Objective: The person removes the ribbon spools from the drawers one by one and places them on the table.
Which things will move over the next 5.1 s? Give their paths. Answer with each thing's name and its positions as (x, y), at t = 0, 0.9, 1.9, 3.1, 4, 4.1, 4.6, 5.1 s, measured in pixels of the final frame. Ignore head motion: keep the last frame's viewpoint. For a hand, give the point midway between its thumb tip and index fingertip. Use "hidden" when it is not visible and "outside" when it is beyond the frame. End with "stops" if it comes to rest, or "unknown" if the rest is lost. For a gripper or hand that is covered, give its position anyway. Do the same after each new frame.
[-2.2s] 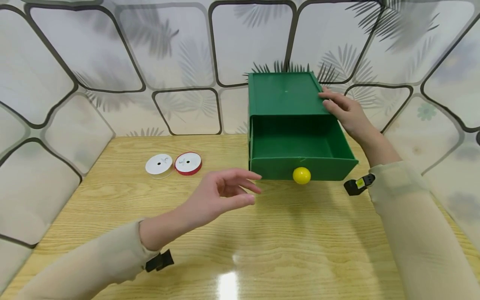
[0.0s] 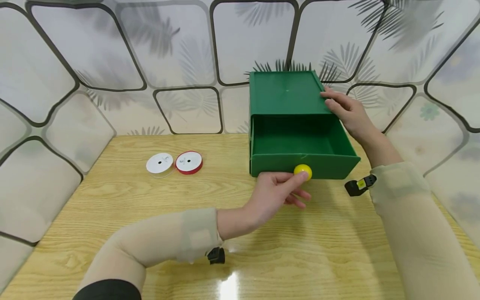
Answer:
green drawer with yellow knob: (302, 159) (297, 142) (294, 126) stops
left hand: (308, 178) (303, 157) (299, 134) (299, 134) (290, 160) (290, 159) (293, 155) (294, 157)

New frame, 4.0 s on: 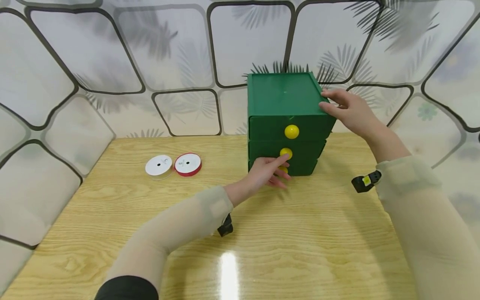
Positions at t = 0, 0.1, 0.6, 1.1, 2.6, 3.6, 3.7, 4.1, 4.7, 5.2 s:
green drawer with yellow knob: (287, 150) (287, 150) (287, 150) (287, 151) (289, 165) (292, 174) stops
white ribbon spool: hidden hidden hidden hidden (266, 147) (267, 158) stops
pink ribbon spool: hidden hidden hidden hidden (299, 152) (302, 165) stops
left hand: (289, 161) (288, 159) (291, 156) (292, 158) (296, 186) (299, 206) (300, 207) (300, 211) (287, 217) (269, 186)

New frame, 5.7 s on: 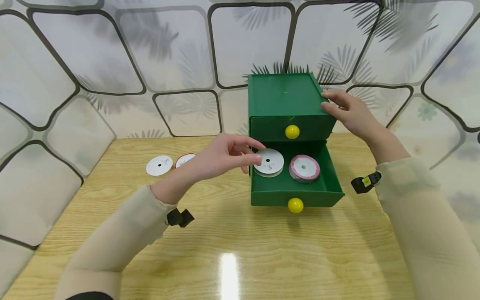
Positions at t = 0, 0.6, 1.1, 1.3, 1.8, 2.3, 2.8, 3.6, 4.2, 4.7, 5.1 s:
white ribbon spool: (269, 162) (269, 162) (269, 162) (269, 162) (270, 165) (273, 175) (273, 175) (274, 174) (275, 169) (271, 160) (265, 158)
left hand: (261, 155) (269, 160) (276, 167) (277, 167) (277, 170) (280, 177) (280, 176) (277, 176) (278, 171) (276, 161) (271, 161)

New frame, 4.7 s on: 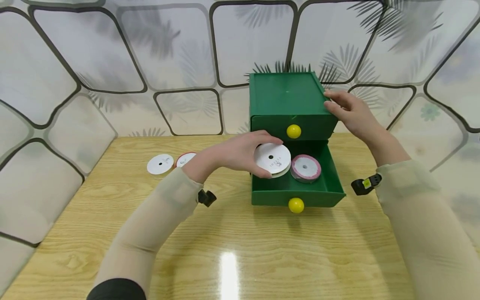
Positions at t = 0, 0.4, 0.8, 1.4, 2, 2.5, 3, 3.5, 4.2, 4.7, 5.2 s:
white ribbon spool: (272, 159) (266, 158) (253, 159) (221, 158) (213, 154) (219, 157) (221, 160) stops
left hand: (277, 160) (272, 160) (259, 160) (225, 158) (216, 153) (222, 157) (224, 159) (224, 160) (221, 156) (230, 151) (266, 156)

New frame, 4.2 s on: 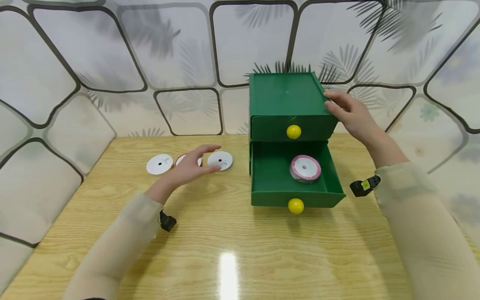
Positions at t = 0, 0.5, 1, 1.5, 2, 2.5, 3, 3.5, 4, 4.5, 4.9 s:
pink ribbon spool: (305, 168) (305, 168) (305, 168) (305, 168) (305, 168) (305, 168) (306, 169) (306, 173) (307, 171) (305, 168) (292, 162)
left hand: (221, 156) (230, 151) (266, 156) (297, 157) (310, 165) (312, 165) (309, 171) (308, 174) (309, 172) (308, 169) (294, 164)

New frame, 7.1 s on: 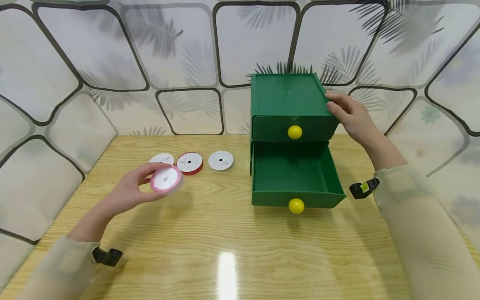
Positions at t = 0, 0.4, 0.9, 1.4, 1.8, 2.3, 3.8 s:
pink ribbon spool: (167, 180) (157, 185) (152, 192) stops
left hand: (169, 181) (161, 185) (155, 191) (154, 192) (156, 182) (193, 172) (282, 218)

